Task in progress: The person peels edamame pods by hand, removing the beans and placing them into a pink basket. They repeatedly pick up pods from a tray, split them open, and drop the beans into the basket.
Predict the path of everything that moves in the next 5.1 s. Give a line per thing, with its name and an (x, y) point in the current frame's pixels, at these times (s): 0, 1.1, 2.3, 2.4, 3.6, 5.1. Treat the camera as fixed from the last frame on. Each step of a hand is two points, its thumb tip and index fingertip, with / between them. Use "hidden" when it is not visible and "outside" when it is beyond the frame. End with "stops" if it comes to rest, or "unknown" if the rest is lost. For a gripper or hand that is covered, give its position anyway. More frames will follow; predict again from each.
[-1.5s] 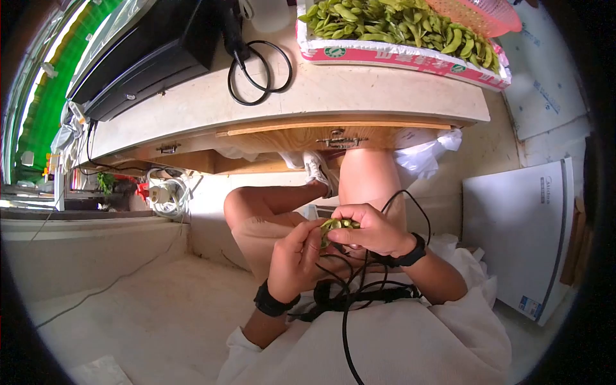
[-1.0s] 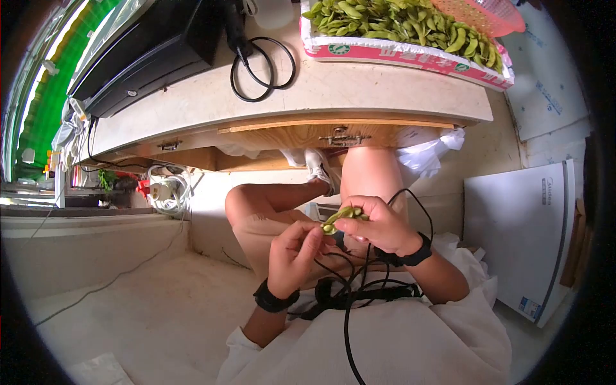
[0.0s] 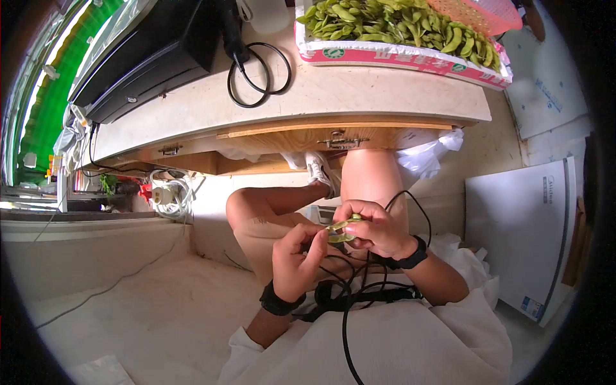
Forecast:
green edamame pod: (338, 232) (325, 160) hidden hidden hidden hidden
handful of shelled edamame beans: (355, 218) (396, 201) hidden hidden hidden hidden
left hand: (324, 234)/(325, 236) (295, 171)/(297, 173) unknown
right hand: (347, 228)/(345, 227) (388, 180)/(381, 196) outside outside outside outside

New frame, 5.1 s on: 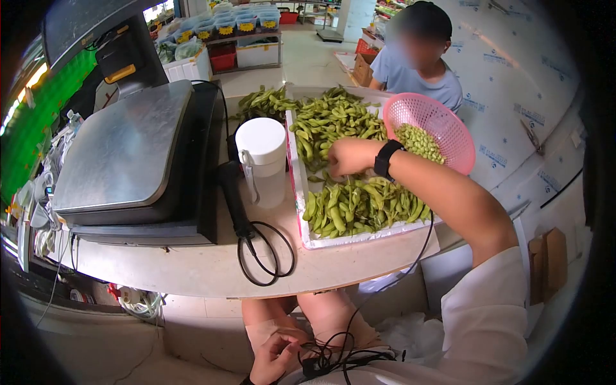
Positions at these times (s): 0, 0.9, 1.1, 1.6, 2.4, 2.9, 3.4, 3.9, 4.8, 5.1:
bunch of green edamame pods: hidden (314, 166) (312, 173) (331, 137) (355, 171) (357, 232) (395, 193) (340, 282) (304, 325) (307, 328)
left hand: (294, 347)/(299, 342) (292, 347)/(298, 343) (293, 346)/(297, 343) (291, 345)/(294, 342) (293, 342)/(295, 339) (341, 242)/(336, 223) (351, 191)/(342, 172) (317, 267)/(339, 260) (291, 314)/(307, 314) (294, 318)/(311, 317)
right hand: (335, 175)/(342, 168) (316, 177)/(319, 166) (317, 184)/(321, 173) (326, 144)/(328, 135) (342, 161)/(343, 162) (341, 222)/(338, 218) (387, 179)/(383, 176) (345, 247)/(343, 236) (355, 164)/(355, 157) (353, 173)/(354, 165)

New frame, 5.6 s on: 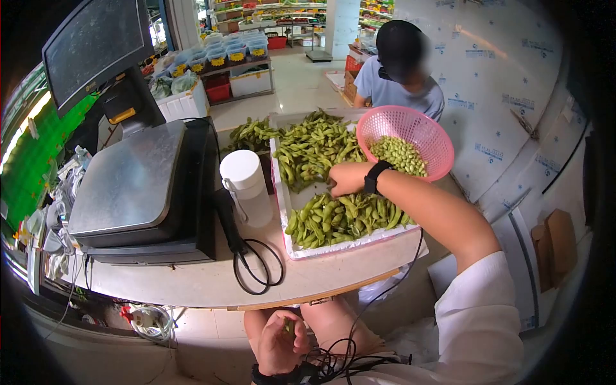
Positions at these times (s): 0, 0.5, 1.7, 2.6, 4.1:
bunch of green edamame pods: (290, 328) (290, 328) (324, 341) (350, 378) (274, 380)
left hand: (278, 319)/(291, 319) (280, 320)/(293, 319) (292, 331)/(317, 319) (359, 368)/(361, 367) (286, 372)/(283, 370)
right hand: (338, 195)/(344, 187) (345, 170)/(345, 166) (330, 354)/(324, 345) (376, 367)/(367, 357) (292, 366)/(291, 366)

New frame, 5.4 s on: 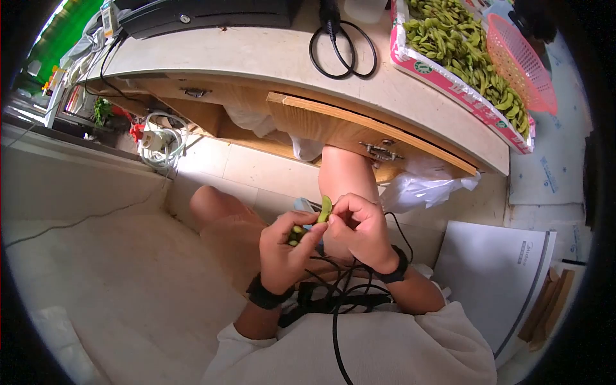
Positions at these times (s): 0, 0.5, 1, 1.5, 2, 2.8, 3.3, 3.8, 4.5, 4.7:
bunch of green edamame pods: (295, 235) (289, 237) (305, 238) (294, 245) (295, 244) (294, 241) (293, 240) (294, 244) (310, 244) (302, 243)
green edamame pod: (324, 209) (328, 216) (328, 213) (346, 218) hidden hidden hidden hidden hidden hidden
handful of shelled edamame beans: hidden hidden hidden (385, 208) (365, 223) (331, 246) (366, 222) (358, 229) (356, 223) (357, 224)
left hand: (321, 227)/(314, 219) (311, 228)/(313, 226) (316, 226)/(313, 220) (319, 235)/(318, 226) (316, 236)/(319, 231) (338, 256)/(333, 211) (315, 240)/(319, 233) (320, 241)/(321, 233) (326, 235)/(320, 224) (325, 237)/(322, 228)
right hand: (330, 219)/(331, 219) (318, 229)/(326, 226) (327, 224)/(322, 220) (363, 211)/(357, 208) (510, 48)/(509, 45) (328, 256)/(329, 241) (346, 223)/(344, 221) (336, 234)/(332, 228) (335, 224)/(336, 222) (336, 231)/(337, 229)

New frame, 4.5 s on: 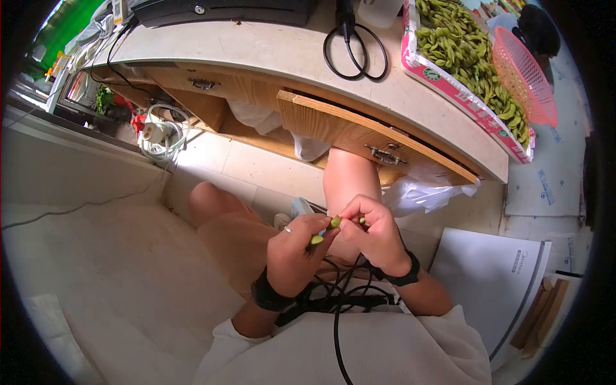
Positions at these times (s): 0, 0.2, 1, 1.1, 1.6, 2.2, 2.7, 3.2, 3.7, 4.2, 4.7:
bunch of green edamame pods: (316, 240) (308, 238) (300, 234) (299, 234) (301, 238) (309, 239) stops
green edamame pod: (334, 222) (334, 225) (333, 233) (333, 234) (332, 239) (343, 234) hidden hidden hidden hidden hidden
handful of shelled edamame beans: (362, 220) (362, 222) (362, 221) (362, 220) (361, 219) (369, 222) (535, 101) (473, 163) (363, 234) (369, 224) (362, 225)
left hand: (332, 231)/(327, 220) (331, 234)/(329, 224) (319, 227)/(322, 236) (320, 228)/(322, 238) (322, 232)/(325, 239) (331, 236)/(332, 235) (324, 232)/(333, 235) (326, 235)/(333, 235) (343, 251)/(345, 233) (329, 233)/(336, 233) (332, 239)/(327, 233)
right hand: (341, 221)/(342, 219) (341, 228)/(343, 227) (334, 232)/(331, 220) (331, 237)/(332, 221) (369, 211)/(354, 220) (352, 230)/(349, 225) (527, 85)/(524, 84) (473, 156)/(457, 146) (345, 243)/(345, 237) (350, 234)/(346, 224) (345, 229)/(340, 226)

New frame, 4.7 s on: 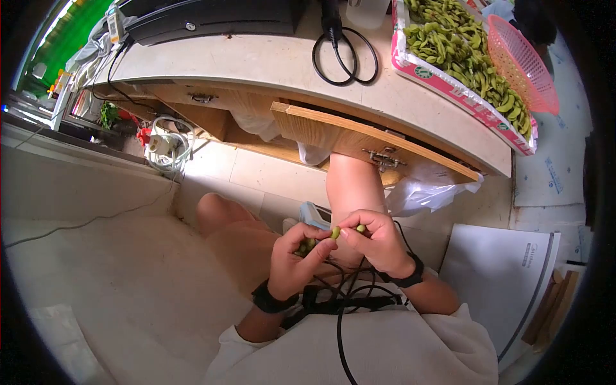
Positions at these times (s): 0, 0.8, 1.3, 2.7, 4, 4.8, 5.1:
bunch of green edamame pods: (306, 246) (301, 233) (302, 236) hidden hidden hidden hidden
green edamame pod: (335, 233) (327, 229) (377, 203) hidden hidden hidden hidden
green edamame pod: hidden hidden hidden (322, 255) (334, 228) (336, 223) (330, 229)
handful of shelled edamame beans: (361, 229) (391, 211) (412, 197) (358, 244) (360, 231) (360, 223) (355, 226)
left hand: (331, 244)/(326, 238) (319, 229)/(319, 229) (319, 230)/(320, 224) (318, 235)/(337, 221) (325, 238)/(326, 235) (335, 237)/(329, 226) (320, 233)/(324, 227)
right hand: (344, 233)/(339, 231) (342, 228)/(335, 224) (397, 198)/(390, 195) (331, 253)/(328, 246) (341, 234)/(336, 233) (341, 230)/(342, 229) (336, 233)/(339, 233)

